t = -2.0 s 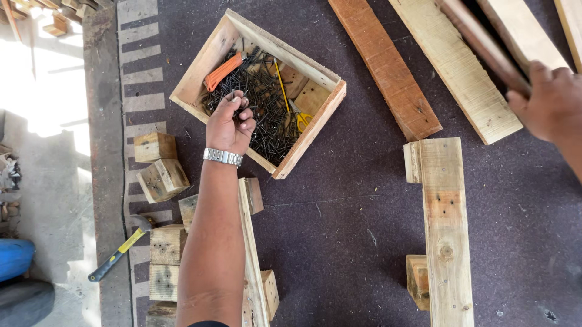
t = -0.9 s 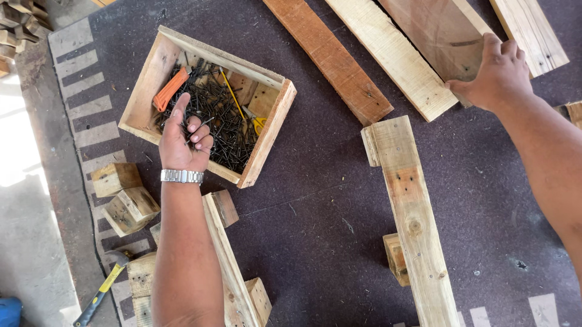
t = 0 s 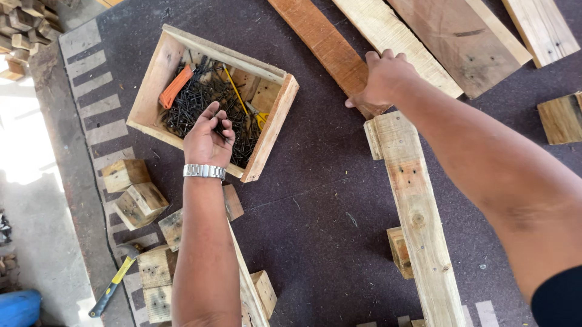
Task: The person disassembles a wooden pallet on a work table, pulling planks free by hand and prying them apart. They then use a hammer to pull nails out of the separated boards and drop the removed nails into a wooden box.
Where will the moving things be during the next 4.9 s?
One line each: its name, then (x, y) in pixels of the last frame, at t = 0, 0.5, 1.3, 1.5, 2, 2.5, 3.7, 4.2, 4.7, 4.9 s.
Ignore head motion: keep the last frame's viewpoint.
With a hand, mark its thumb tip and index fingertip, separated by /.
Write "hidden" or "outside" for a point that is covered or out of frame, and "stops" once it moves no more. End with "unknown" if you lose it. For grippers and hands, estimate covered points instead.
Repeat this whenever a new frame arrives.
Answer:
orange-brown plank: (320, 47) (378, 21) outside outside outside outside outside outside outside outside
handful of dark nails: (219, 129) (200, 167) hidden hidden hidden hidden hidden hidden hidden hidden
left hand: (214, 118)/(215, 105) (194, 141)/(189, 142) outside outside outside outside/(520, 310) (555, 311)/(520, 307) (565, 313)/(531, 312) (574, 313)/(535, 307) (568, 311)/(530, 308)
right hand: (347, 105)/(372, 54) (373, 44)/(384, 45) outside outside outside outside outside outside stops

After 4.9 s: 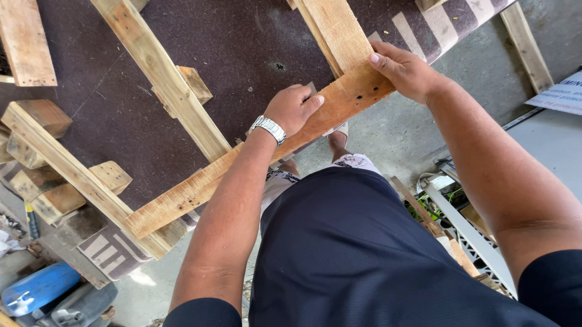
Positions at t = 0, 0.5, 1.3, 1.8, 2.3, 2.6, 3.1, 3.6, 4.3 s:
orange-brown plank: (273, 147) (238, 161) (288, 140) (280, 137) (282, 144) (282, 143) (259, 152) (276, 141) (273, 144)
pale pallet runner with blocks: (333, 25) (331, 21) (331, 21) (331, 21) (331, 21) (331, 21) outside outside outside
left hand: (321, 100)/(302, 111) (323, 115)/(306, 100) (308, 153)/(280, 115) (295, 155)/(272, 120) (299, 160)/(273, 123) (296, 159)/(274, 124) (371, 124)/(361, 61) (370, 115)/(370, 58) (370, 116)/(369, 58)
right hand: (373, 58)/(367, 43) (376, 53)/(368, 37) (380, 93)/(376, 39) (381, 102)/(368, 50) (385, 103)/(368, 53) (386, 104)/(370, 52) (378, 116)/(382, 55) (377, 106)/(370, 49) (380, 107)/(367, 49)

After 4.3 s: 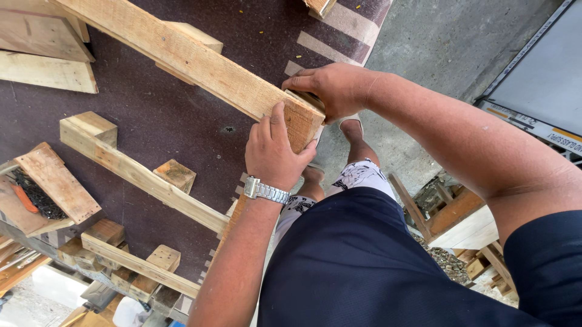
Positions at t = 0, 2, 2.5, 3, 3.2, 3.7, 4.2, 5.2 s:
orange-brown plank: (238, 211) (237, 229) (237, 229) (237, 229) (237, 229) (237, 229) (237, 229) (242, 216)
yellow and black claw hammer: (134, 295) (134, 295) (134, 295) (128, 316) outside (169, 307) (426, 165) (377, 183)
pale pallet runner with blocks: (182, 53) hidden (205, 50) stops
left hand: (315, 144)/(280, 101) (174, 299)/(181, 300) (137, 293)/(126, 299) (141, 320)/(144, 324) outside (183, 296)/(186, 288) (246, 219)/(249, 212) (263, 147)/(262, 142)
right hand: (326, 126)/(283, 84) outside/(171, 320) (217, 292)/(220, 279) (218, 290)/(224, 277) (200, 308)/(208, 293) (166, 303)/(170, 292) (408, 171)/(407, 169) (377, 191)/(372, 174)

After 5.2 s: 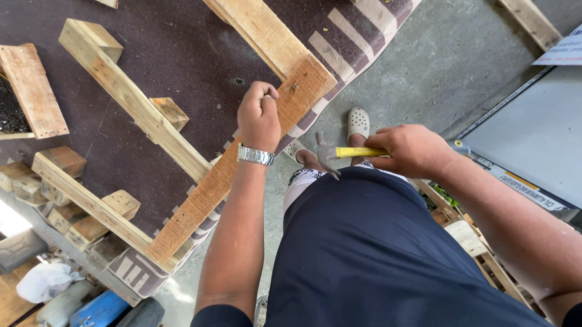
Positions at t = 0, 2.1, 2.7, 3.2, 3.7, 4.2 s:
orange-brown plank: (233, 163) (238, 159) (244, 157) stops
yellow and black claw hammer: (373, 152) hidden hidden (390, 42) (408, 94) (403, 109)
handful of dark nails: hidden hidden (266, 111) (253, 108) hidden hidden
left hand: (278, 96)/(278, 93) (317, 111)/(288, 80) (261, 97)/(268, 96) (260, 107)/(262, 103) (263, 98)/(264, 96) (303, 85)/(307, 78)

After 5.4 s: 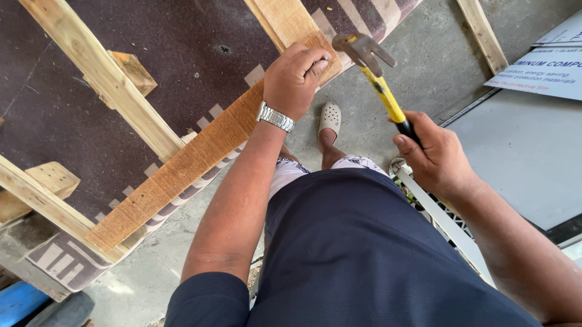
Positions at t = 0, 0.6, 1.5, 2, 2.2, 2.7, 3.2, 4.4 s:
orange-brown plank: (216, 143) (210, 145) (212, 143) (208, 147) (205, 146) (195, 152) (189, 157) (187, 160)
yellow and black claw hammer: (387, 98) (380, 101) (375, 98) (376, 95) (407, 90) (428, 91) (494, 87) (382, 92)
left hand: (325, 61)/(326, 55) (325, 62)/(324, 57) (287, 42)/(295, 41) (281, 59)/(270, 72) (279, 56)/(271, 73) (280, 55)/(273, 73) (281, 55)/(274, 72) (281, 52)/(276, 69)
right hand: (395, 135)/(396, 117) (394, 137)/(402, 123) (385, 126)/(395, 123) (387, 123)/(398, 121) (412, 124)/(418, 118) (421, 130)/(429, 123) (448, 126)/(451, 120) (397, 115)/(410, 113)

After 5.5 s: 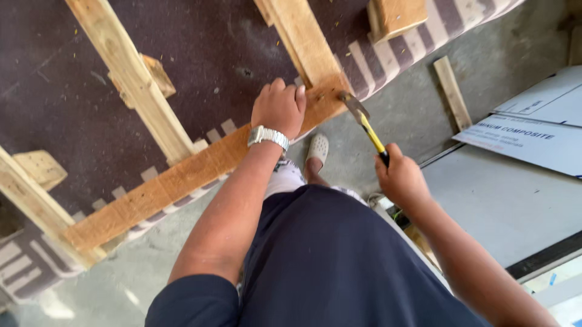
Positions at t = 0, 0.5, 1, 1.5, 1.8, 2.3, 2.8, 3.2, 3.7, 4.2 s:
orange-brown plank: (209, 166) (187, 170) (187, 170) (247, 156) (252, 155) (256, 155) (257, 154) (259, 155) (272, 146) (285, 136)
yellow and black claw hammer: (373, 136) (364, 140) (368, 174) (362, 176) (360, 166) (360, 151) (366, 163) (377, 164) (421, 166) (455, 208)
handful of dark nails: hidden (259, 87) (275, 102) (312, 84) hidden hidden hidden hidden hidden hidden
left hand: (301, 89)/(293, 101) (261, 82)/(266, 71) (278, 88)/(282, 82) (326, 88)/(329, 82) (328, 92)/(331, 86) (330, 95)/(333, 88) (329, 97)/(331, 90) (320, 119)/(309, 87) (304, 141)/(282, 112) (303, 142)/(281, 113)
right hand: (380, 154)/(390, 152) (356, 166)/(359, 173) (351, 194)/(349, 200) (344, 197)/(342, 201) (344, 190)/(345, 190) (348, 178)/(357, 170) (348, 180)/(356, 176) (358, 188)/(366, 184) (379, 190)/(379, 188) (393, 205)/(390, 200)

